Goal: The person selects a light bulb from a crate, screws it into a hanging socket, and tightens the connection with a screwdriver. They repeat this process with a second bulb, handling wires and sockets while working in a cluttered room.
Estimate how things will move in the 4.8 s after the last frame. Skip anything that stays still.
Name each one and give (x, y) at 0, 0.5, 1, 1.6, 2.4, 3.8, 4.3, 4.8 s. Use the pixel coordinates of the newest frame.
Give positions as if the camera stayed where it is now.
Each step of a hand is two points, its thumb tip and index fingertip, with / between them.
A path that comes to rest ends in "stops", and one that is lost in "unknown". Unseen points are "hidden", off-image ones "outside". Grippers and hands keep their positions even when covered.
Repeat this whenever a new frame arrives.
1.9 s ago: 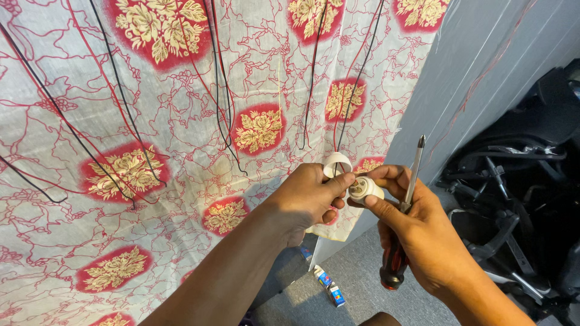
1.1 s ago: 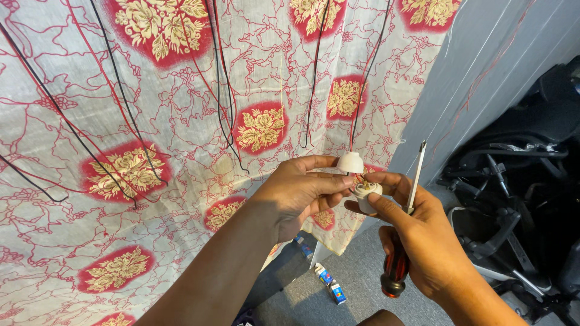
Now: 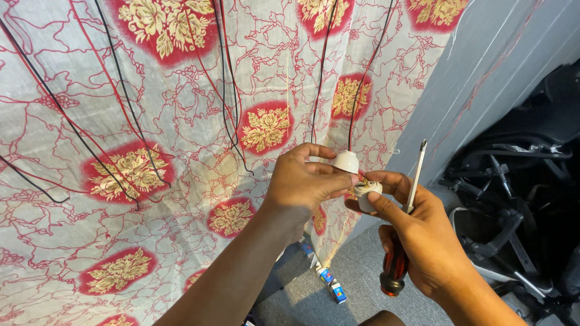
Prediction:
left hand: (356, 177)/(340, 156) (352, 176)/(334, 160) (357, 178)/(336, 165) (353, 180)/(341, 168) (360, 187)/(358, 177) (364, 184)/(349, 163) (359, 162)/(362, 167) (363, 168)/(364, 170)
right hand: (369, 190)/(364, 181) (364, 192)/(363, 183) (362, 191)/(362, 181) (362, 194)/(366, 185) (359, 195)/(362, 189) (360, 203)/(365, 187) (359, 204)/(364, 187) (362, 194)/(378, 179)

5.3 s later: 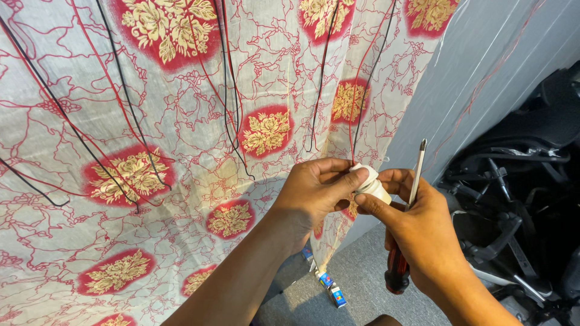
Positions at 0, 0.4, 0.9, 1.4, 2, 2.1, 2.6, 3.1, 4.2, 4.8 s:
screwdriver with red and black handle: (404, 232) (405, 232) (408, 233) (407, 232) (412, 232) (411, 235) (406, 247) (399, 253) (392, 251) (412, 204)
white bulb socket: (370, 185) (370, 186) (370, 186) (368, 184) (361, 181) (362, 181) (366, 185) (368, 188) (344, 172) (361, 172)
left hand: (364, 174)/(362, 176) (364, 179)/(361, 179) (361, 180)/(364, 181) (355, 184)/(364, 173) (351, 178)/(355, 171) (353, 179)/(356, 172) (359, 181)/(369, 177) (359, 176)/(371, 185) (372, 181)/(360, 154) (354, 164)/(356, 158)
right hand: (361, 194)/(373, 186) (363, 201)/(371, 187) (367, 200)/(374, 183) (372, 190)/(369, 187) (373, 189)/(369, 181) (378, 183)/(370, 189) (387, 179)/(361, 217) (388, 179)/(358, 224) (356, 226)/(357, 222) (377, 204)/(388, 209)

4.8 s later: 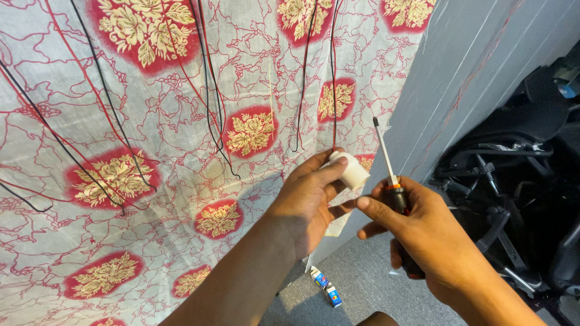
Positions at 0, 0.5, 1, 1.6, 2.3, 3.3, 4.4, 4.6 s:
screwdriver with red and black handle: (401, 201) (394, 195) (390, 193) (392, 212) (394, 212) (423, 193) (428, 182) (425, 183)
white bulb socket: (349, 170) (361, 177) (359, 176) (327, 152) (324, 162) (327, 164) (329, 170) (327, 169)
left hand: (341, 163)/(345, 157) (350, 167)/(360, 169) (350, 165)/(357, 172) (307, 142)/(324, 151) (309, 151)/(320, 157) (311, 158)/(324, 163) stops
right hand: (366, 202)/(378, 207) (363, 180)/(362, 201) (366, 179)/(364, 198) (396, 229)/(389, 208) (408, 227)/(424, 198) (425, 194)/(476, 170) (447, 179)/(488, 133) (432, 172)/(475, 128)

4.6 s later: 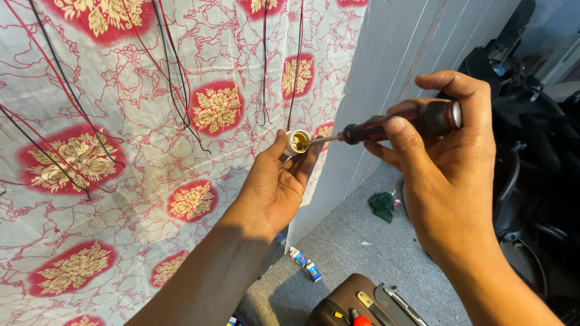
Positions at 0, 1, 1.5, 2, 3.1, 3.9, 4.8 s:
screwdriver with red and black handle: (385, 129) (383, 128) (378, 132) (379, 132) (373, 140) (417, 122) (369, 188)
white bulb socket: (297, 142) (303, 142) (299, 140) (299, 142) (296, 137) (293, 137) (330, 140)
left hand: (282, 132)/(297, 140) (286, 134)/(298, 142) (284, 132)/(296, 141) (282, 134)/(293, 144) (281, 127)/(292, 137) (275, 130)/(296, 137) (332, 138)/(331, 130)
right hand: (390, 116)/(421, 74) (379, 130)/(422, 74) (380, 130)/(411, 107) (379, 128)/(407, 101) (378, 143)/(409, 118) (442, 107)/(490, 71) (324, 156)/(328, 133)

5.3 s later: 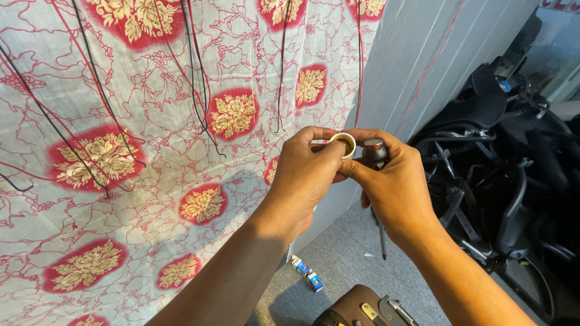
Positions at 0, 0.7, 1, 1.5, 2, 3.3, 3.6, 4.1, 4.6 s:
screwdriver with red and black handle: (378, 195) (377, 195) (378, 195) (383, 194) (379, 191) (390, 238) (392, 239) (393, 240) (401, 287)
white bulb socket: (342, 146) (339, 147) (340, 146) (342, 150) (338, 154) (310, 156) (310, 149) (329, 123) (329, 123)
left hand: (343, 147)/(342, 139) (341, 147)/(340, 139) (341, 149)/(340, 139) (347, 149)/(345, 139) (341, 153)/(338, 138) (316, 158)/(310, 143) (313, 154)/(307, 139) (355, 224)/(355, 232) (380, 260)/(377, 262)
right hand: (335, 162)/(340, 142) (330, 165)/(338, 144) (332, 164)/(339, 144) (335, 169)/(343, 143) (329, 170)/(338, 146) (379, 205)/(376, 204) (380, 210)/(378, 211) (423, 214)/(410, 226) (408, 301)/(394, 292)

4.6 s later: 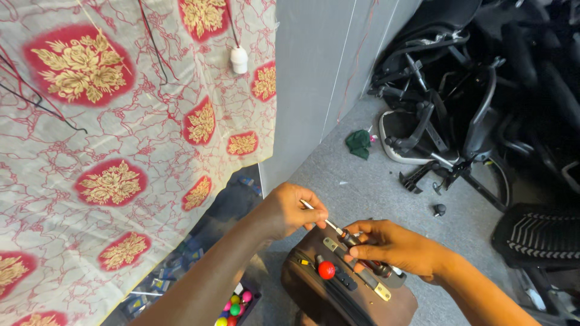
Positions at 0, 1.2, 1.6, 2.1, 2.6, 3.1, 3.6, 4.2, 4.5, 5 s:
screwdriver with red and black handle: (349, 240) (331, 236) (328, 194) (325, 166) (327, 137) (335, 131) (334, 96) (312, 88) (316, 80) (303, 82)
white bulb socket: (239, 60) (239, 60) (239, 60) (239, 60) (230, 60) (245, 76) (220, 44) (208, 51) (204, 43) (205, 49)
red light bulb: (326, 269) (308, 240) (291, 198) (299, 158) (298, 132) (302, 119) (283, 77) (258, 72) (261, 62) (253, 66)
left hand: (325, 216)/(324, 217) (295, 223)/(289, 221) (284, 186)/(281, 178) (269, 128)/(268, 120) (254, 92)/(243, 58) (259, 79)/(256, 76) (222, 46)/(234, 36) (218, 49)/(230, 41) (212, 38)/(227, 43) (218, 43)/(230, 42)
right hand: (354, 255)/(343, 245) (313, 242)/(311, 244) (302, 197)/(298, 196) (300, 162)/(292, 147) (302, 127)/(295, 119) (306, 116)/(304, 104) (285, 81)/(291, 54) (252, 83)/(273, 55) (258, 70)/(278, 44) (245, 89)/(263, 48)

